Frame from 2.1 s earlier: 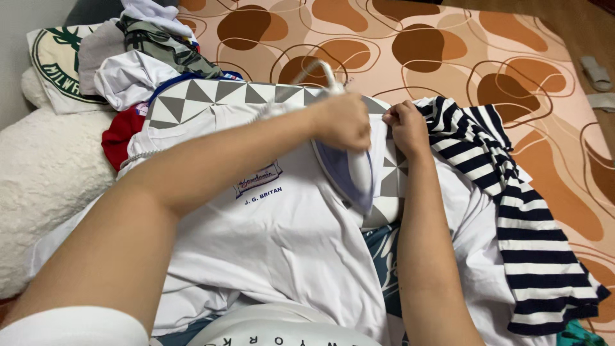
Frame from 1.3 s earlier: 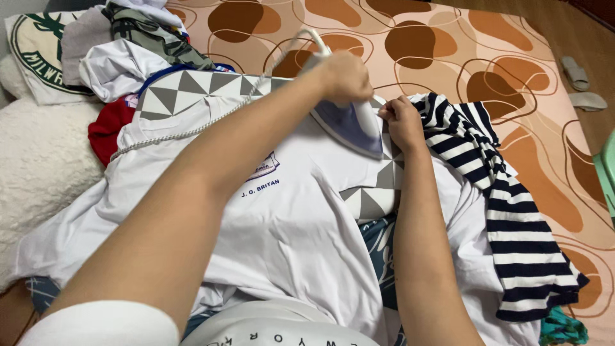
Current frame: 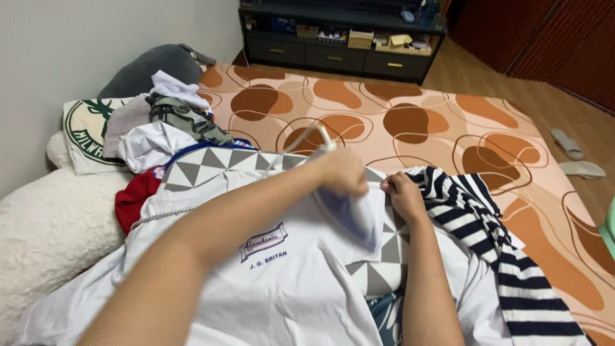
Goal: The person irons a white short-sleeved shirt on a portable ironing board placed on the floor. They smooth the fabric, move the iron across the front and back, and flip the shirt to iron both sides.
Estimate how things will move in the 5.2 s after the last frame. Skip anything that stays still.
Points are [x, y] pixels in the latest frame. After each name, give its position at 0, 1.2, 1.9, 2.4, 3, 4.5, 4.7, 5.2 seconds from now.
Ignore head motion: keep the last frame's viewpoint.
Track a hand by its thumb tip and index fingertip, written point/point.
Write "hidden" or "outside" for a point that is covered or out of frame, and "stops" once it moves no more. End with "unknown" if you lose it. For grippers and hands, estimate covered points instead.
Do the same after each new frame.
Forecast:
purple and white steam iron: [347, 200] [332, 187] [191, 158] [77, 135] outside stops
white short-sleeved shirt with logo: [269, 279] [262, 277] [235, 275] [235, 265] [227, 277] [227, 291] [218, 282] [230, 250]
left hand: [361, 190]/[351, 191] [352, 161]/[343, 164] [64, 137]/[82, 138] [118, 132]/[138, 132] [105, 163]/[127, 164] [7, 247]/outside outside [107, 149]/[81, 145]
right hand: [385, 186]/[387, 186] [382, 184]/[384, 184] [365, 186]/[375, 182] [340, 262]/[356, 280] [305, 274]/[325, 253] [403, 287]/[407, 262] [418, 269]/[423, 253] [408, 160]/[412, 161]

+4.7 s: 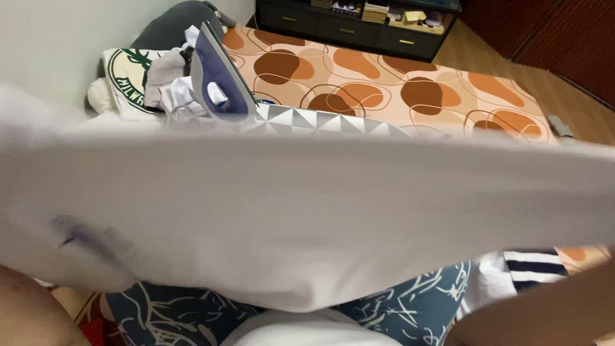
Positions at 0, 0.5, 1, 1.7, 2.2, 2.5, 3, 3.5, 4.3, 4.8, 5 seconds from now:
purple and white steam iron: [221, 79] [221, 79] [221, 79] [221, 79] [221, 79] [221, 79] [221, 79] [221, 79] [242, 166] [253, 161] [283, 208]
white short-sleeved shirt with logo: [307, 216] [297, 205] [299, 216] [298, 233] [301, 234] [303, 229] [300, 223] [303, 234] stops
left hand: [107, 151]/[87, 138] [195, 104]/[174, 99] [187, 225]/[149, 225] [115, 210]/[96, 225] [200, 183]/[196, 158] [189, 135]/[186, 132] [257, 180]/[259, 170] [210, 133]/[186, 115] [267, 191]/[244, 171] [279, 171]/[252, 162] [299, 229]/[275, 207]
right hand: [476, 207]/[477, 196] [445, 135]/[447, 137] [395, 249]/[409, 260] [449, 293]/[453, 284] [407, 171]/[424, 147] [413, 159]/[426, 159] [385, 164]/[389, 150] [345, 190]/[348, 168] [365, 180]/[367, 161] [377, 179]/[383, 161] [383, 178]/[390, 160]

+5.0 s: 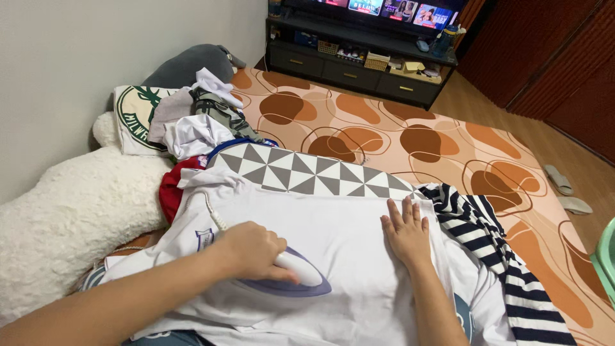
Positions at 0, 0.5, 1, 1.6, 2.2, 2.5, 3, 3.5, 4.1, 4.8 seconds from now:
purple and white steam iron: [274, 269] [303, 239] [296, 207] [328, 207] [351, 222] [371, 260] [385, 206] [257, 205] [266, 192] [265, 148]
white short-sleeved shirt with logo: [303, 269] [303, 269] [302, 281] [308, 271] [299, 274] [296, 285] [297, 274] [300, 275] [307, 272] [307, 266]
left hand: [293, 277]/[269, 248] [329, 241]/[297, 226] [324, 198]/[292, 192] [361, 201]/[328, 195] [381, 219]/[347, 209] [398, 269]/[364, 247] [421, 208]/[390, 195] [282, 191]/[249, 192] [281, 185]/[250, 178] [256, 149]/[256, 159]
right hand: [383, 220]/[391, 200] [398, 222]/[407, 203] [427, 231]/[441, 225] [440, 236]/[445, 250] [444, 233]/[448, 243] [444, 234]/[446, 248] [452, 232]/[442, 243] [441, 232]/[446, 241] [442, 231]/[452, 229] [429, 235]/[447, 226]

